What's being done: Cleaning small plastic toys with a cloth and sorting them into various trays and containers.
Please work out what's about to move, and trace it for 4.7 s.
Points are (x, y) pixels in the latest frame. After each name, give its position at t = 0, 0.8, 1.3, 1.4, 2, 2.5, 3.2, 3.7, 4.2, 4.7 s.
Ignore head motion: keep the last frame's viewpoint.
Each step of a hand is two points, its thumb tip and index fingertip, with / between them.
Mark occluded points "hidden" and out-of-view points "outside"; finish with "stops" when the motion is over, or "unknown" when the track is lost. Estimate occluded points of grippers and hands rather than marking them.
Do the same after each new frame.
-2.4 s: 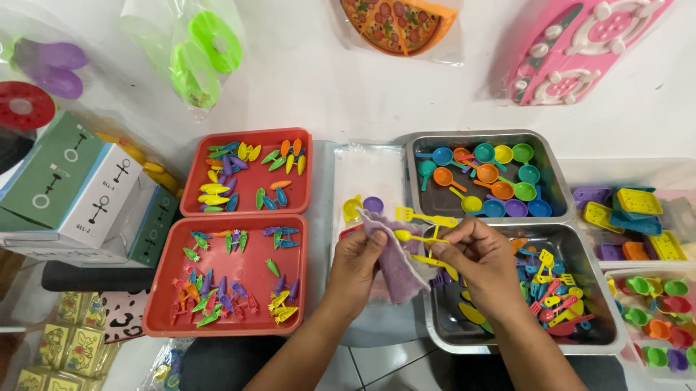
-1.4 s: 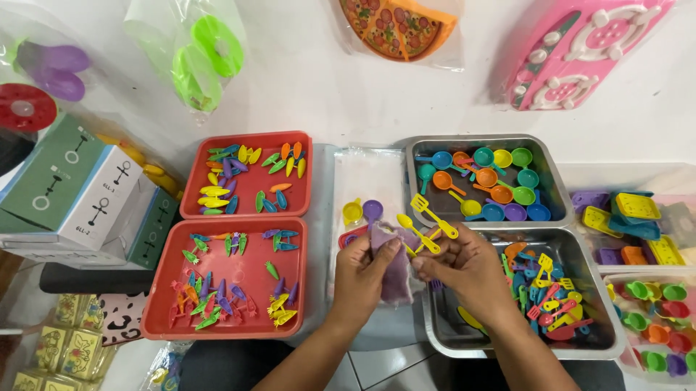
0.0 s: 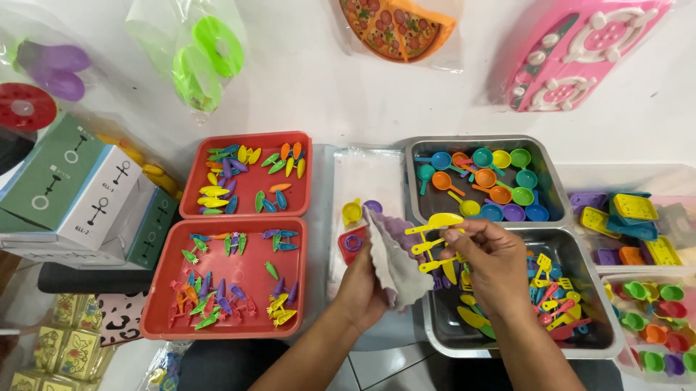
purple cleaning cloth: (398, 258) (387, 261) (413, 280) (423, 284) (415, 291) (360, 234) (368, 255) (393, 270) (409, 281) (407, 288)
yellow toy utensil set: (437, 243) (410, 273) (429, 241) (423, 239) (428, 242) (461, 218) (426, 214) (403, 211) stops
left hand: (366, 226)/(397, 235) (339, 234)/(392, 228) (403, 263)/(413, 254) (413, 261)/(416, 249) (414, 263)/(406, 260) (346, 229)/(359, 210) (366, 253)/(371, 224) (378, 271)/(378, 255) (392, 287)/(370, 286) (387, 291)/(363, 287)
right hand: (447, 236)/(451, 224) (421, 266)/(424, 252) (432, 245)/(435, 236) (429, 248)/(430, 240) (439, 251)/(439, 239) (473, 228)/(477, 220) (403, 265)/(407, 215) (415, 264)/(411, 243) (423, 267)/(426, 224) (442, 264)/(449, 246)

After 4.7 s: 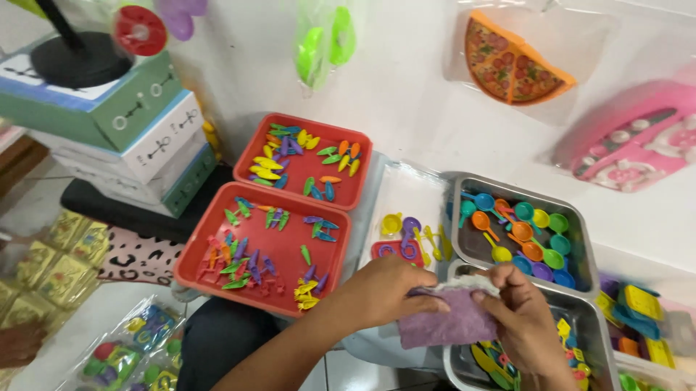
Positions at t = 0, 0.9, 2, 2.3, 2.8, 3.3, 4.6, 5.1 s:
purple cleaning cloth: (448, 315) (475, 286) (477, 288) (452, 293) (451, 292) (446, 294) (446, 286) (448, 283)
green toy vegetable pair: (329, 155) hidden hidden hidden hidden (426, 279) (438, 274) (435, 269)
left hand: (443, 312)/(412, 301) (324, 173)/(332, 166) (447, 285)/(459, 260) (443, 286)/(450, 273) (432, 280)/(448, 280) (425, 265)/(427, 290) (423, 278)/(436, 256) (434, 283)/(435, 270)
right hand: (479, 301)/(491, 287) (476, 288)/(480, 275) (512, 325)/(474, 277) (460, 298)/(463, 269) (456, 291)/(462, 285) (451, 289)/(454, 283) (450, 296)/(453, 274) (448, 297)/(451, 275)

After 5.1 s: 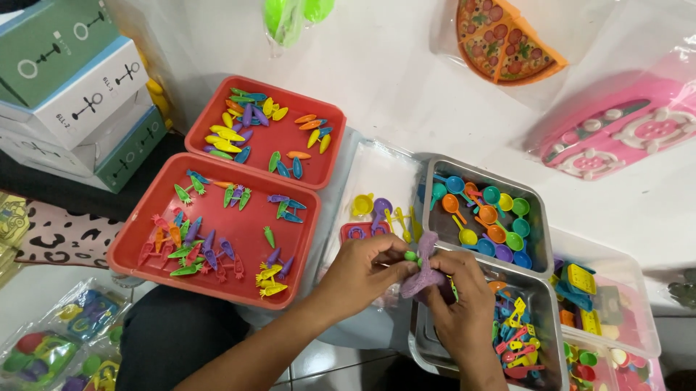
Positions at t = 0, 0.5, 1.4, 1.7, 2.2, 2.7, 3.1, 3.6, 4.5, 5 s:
purple cleaning cloth: (423, 272) (411, 290) (439, 266) (421, 284) (424, 301) (436, 300) (485, 257) (482, 258) (464, 271) (450, 270)
green toy vegetable pair: (412, 257) (411, 252) (408, 241) (424, 267) (426, 290) (433, 266) (378, 225) (384, 208) stops
blue toy food pair: (295, 212) (295, 212) (295, 212) (295, 212) (295, 212) (295, 212) (295, 212) (295, 212) (339, 223) (368, 230)
left hand: (411, 273)/(413, 259) (415, 279)/(418, 270) (395, 256)/(400, 226) (409, 273)/(408, 243) (417, 290)/(423, 259) (415, 275)/(418, 248) (376, 233)/(381, 199) (384, 206)/(389, 185) (302, 218)/(299, 212) (373, 242)/(369, 221)
right hand: (423, 286)/(427, 264) (418, 286)/(416, 274) (450, 269)/(446, 251) (421, 283)/(428, 265) (414, 295)/(427, 289) (433, 293)/(442, 275) (569, 263)/(504, 232) (511, 255)/(504, 246) (475, 260)/(467, 249) (470, 262)/(461, 256)

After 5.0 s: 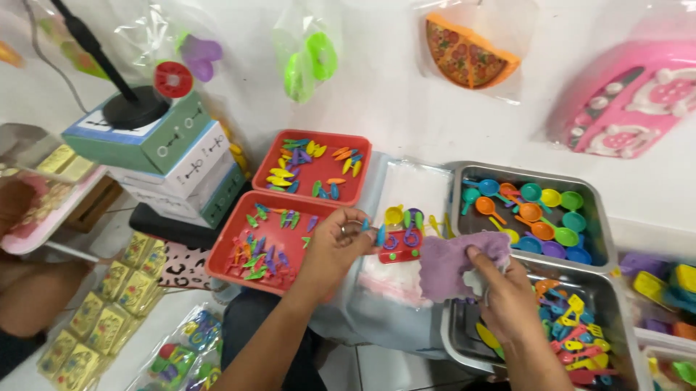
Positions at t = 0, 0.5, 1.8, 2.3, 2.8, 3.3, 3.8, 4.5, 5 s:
purple cleaning cloth: (461, 265) (446, 259) (422, 269) (432, 282) (432, 277) (447, 259) (432, 271) (431, 266) (436, 277)
blue toy food pair: (376, 234) hidden hidden hidden hidden (406, 234) (437, 246) (429, 254) (443, 252)
left hand: (372, 240)/(369, 224) (436, 258)/(442, 237) (404, 253)/(424, 262) (403, 252)/(426, 264) (402, 247)/(426, 256) (397, 237)/(407, 226) (414, 252)/(431, 251) (409, 256)/(429, 241) (421, 263)/(432, 249)
right hand: (478, 255)/(471, 251) (481, 263)/(446, 242) (447, 268)/(451, 260) (443, 281)/(450, 266) (447, 269)/(446, 257) (472, 255)/(468, 243) (442, 270)/(445, 249) (441, 269)/(440, 251) (450, 276)/(455, 249)

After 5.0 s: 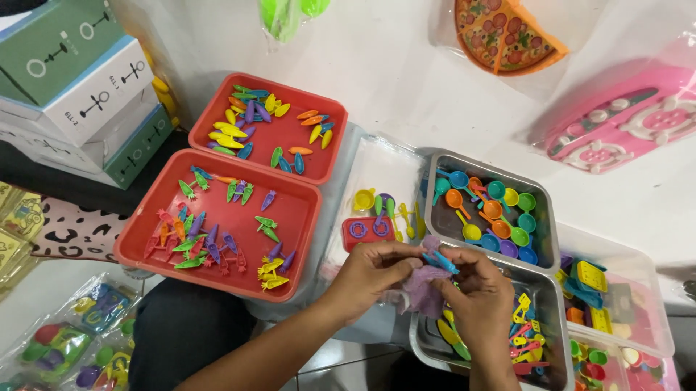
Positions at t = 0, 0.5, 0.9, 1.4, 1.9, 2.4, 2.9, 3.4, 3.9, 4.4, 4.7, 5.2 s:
purple cleaning cloth: (424, 285) (418, 272) (484, 256) (455, 281) (459, 210) (431, 162) stops
yellow toy utensil set: (408, 220) (408, 220) (408, 220) (408, 220) (408, 220) (408, 220) (403, 218) (398, 216) (384, 194) (388, 210) stops
blue toy food pair: (440, 261) (412, 229) (387, 222) (357, 214) stops
red toy stove: (368, 232) (368, 232) (368, 232) (368, 232) (368, 232) (344, 233) (354, 218) (358, 215) stops
yellow toy pot: (364, 200) (364, 200) (364, 200) (364, 200) (364, 200) (364, 200) (359, 192) (353, 189) stops
left hand: (412, 269)/(424, 253) (398, 239)/(399, 228) (385, 227)/(388, 211) (433, 283)/(431, 273) (392, 283)/(388, 256) (372, 306)/(370, 289) (380, 315)/(369, 286) (381, 314)/(371, 287) (381, 314)/(371, 287) (358, 261)/(363, 259) (338, 263)/(368, 235) (347, 251)/(358, 248)
right hand: (435, 282)/(445, 253) (433, 279)/(440, 239) (563, 250)/(497, 233) (474, 273)/(464, 271) (479, 200)/(474, 199) (384, 252)/(380, 227) (383, 235)/(381, 215) (395, 233)/(408, 228) (394, 208)/(398, 206) (381, 272)/(382, 268) (391, 261)/(385, 260) (391, 258)/(387, 257)

